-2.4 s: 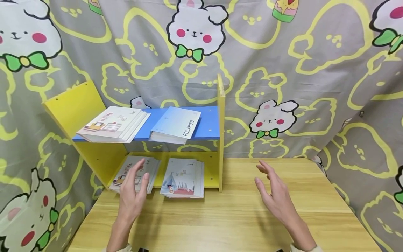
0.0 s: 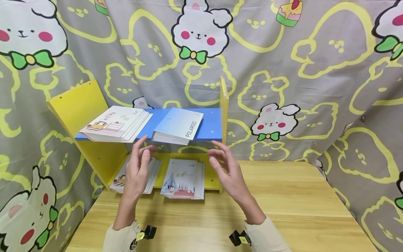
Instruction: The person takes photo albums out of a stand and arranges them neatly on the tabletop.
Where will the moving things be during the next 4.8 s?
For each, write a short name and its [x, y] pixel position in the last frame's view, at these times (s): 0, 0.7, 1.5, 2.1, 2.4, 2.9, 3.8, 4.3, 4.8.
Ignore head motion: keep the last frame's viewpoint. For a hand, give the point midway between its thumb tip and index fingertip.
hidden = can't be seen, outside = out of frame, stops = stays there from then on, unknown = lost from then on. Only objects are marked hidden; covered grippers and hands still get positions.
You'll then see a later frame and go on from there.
blue Polaroid photo album: [179, 125] [179, 125] [179, 125] [179, 125] [179, 126] [180, 127] [182, 129] [184, 129] [187, 132]
left hand: [146, 144] [146, 137] [150, 128] [155, 125] [157, 124] [158, 126] [159, 132] [160, 137] [164, 145]
right hand: [212, 152] [204, 145] [198, 135] [194, 132] [193, 131] [192, 134] [194, 139] [197, 142] [203, 144]

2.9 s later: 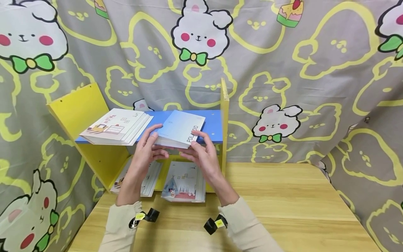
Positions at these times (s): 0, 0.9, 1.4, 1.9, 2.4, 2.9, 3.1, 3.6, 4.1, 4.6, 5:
blue Polaroid photo album: [180, 129] [182, 131] [184, 131] [187, 135] [189, 140] [190, 145] [192, 147] [198, 153] [201, 155] [204, 155] [206, 155]
left hand: [158, 129] [159, 135] [160, 139] [164, 147] [166, 155] [168, 164] [169, 167] [175, 172] [179, 175] [183, 175] [185, 176]
right hand: [192, 137] [194, 142] [197, 145] [203, 147] [207, 153] [209, 159] [211, 162] [219, 167] [221, 170] [225, 170] [227, 171]

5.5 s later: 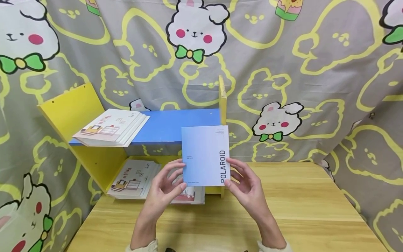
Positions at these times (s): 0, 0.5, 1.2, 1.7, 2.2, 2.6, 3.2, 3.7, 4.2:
blue Polaroid photo album: [205, 155] [206, 156] [209, 157] [213, 157] [218, 157] [222, 157] [230, 156] [241, 155] [245, 155]
left hand: [184, 177] [186, 177] [187, 177] [191, 178] [197, 178] [201, 176] [210, 175] [220, 175] [224, 174]
right hand: [227, 172] [228, 171] [230, 173] [234, 173] [240, 173] [244, 173] [252, 172] [263, 172] [268, 173]

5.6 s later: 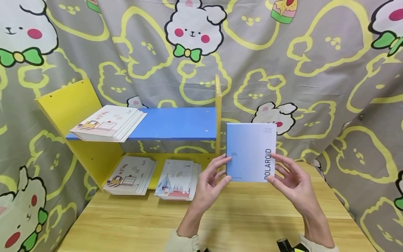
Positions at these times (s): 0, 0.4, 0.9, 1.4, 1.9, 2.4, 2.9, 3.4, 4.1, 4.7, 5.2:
blue Polaroid photo album: [251, 152] [256, 153] [260, 153] [265, 154] [272, 156] [275, 157] [280, 158] [283, 160] [286, 161] [285, 165] [285, 168]
left hand: [231, 169] [237, 170] [242, 169] [247, 169] [255, 170] [260, 170] [266, 170] [270, 173] [274, 173] [274, 176] [274, 179]
right hand: [273, 169] [279, 169] [281, 170] [286, 170] [293, 171] [296, 170] [301, 171] [304, 172] [306, 173] [304, 176] [304, 177]

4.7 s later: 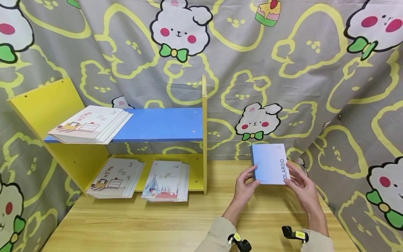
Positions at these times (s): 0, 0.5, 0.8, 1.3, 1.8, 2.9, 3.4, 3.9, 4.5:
blue Polaroid photo album: [270, 164] [270, 166] [269, 168] [271, 171] [271, 173] [270, 176] stops
left hand: [260, 174] [260, 177] [260, 179] [262, 181] [262, 183] [263, 183] stops
right hand: [288, 174] [288, 175] [288, 176] [290, 179] [289, 180] [290, 183] [289, 186] [288, 187] [293, 185]

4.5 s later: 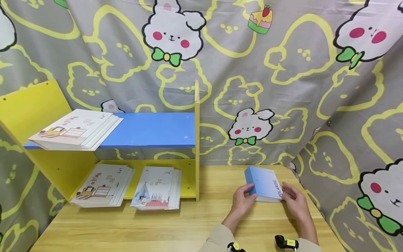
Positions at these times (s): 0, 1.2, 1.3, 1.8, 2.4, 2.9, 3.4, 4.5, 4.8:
left hand: [258, 191] [251, 188] [251, 188] [249, 186] [238, 180] [228, 177] [222, 177] [195, 178] [185, 178]
right hand: [285, 190] [292, 179] [292, 178] [292, 176] [286, 173] [278, 171] [271, 169] [251, 172] [240, 173]

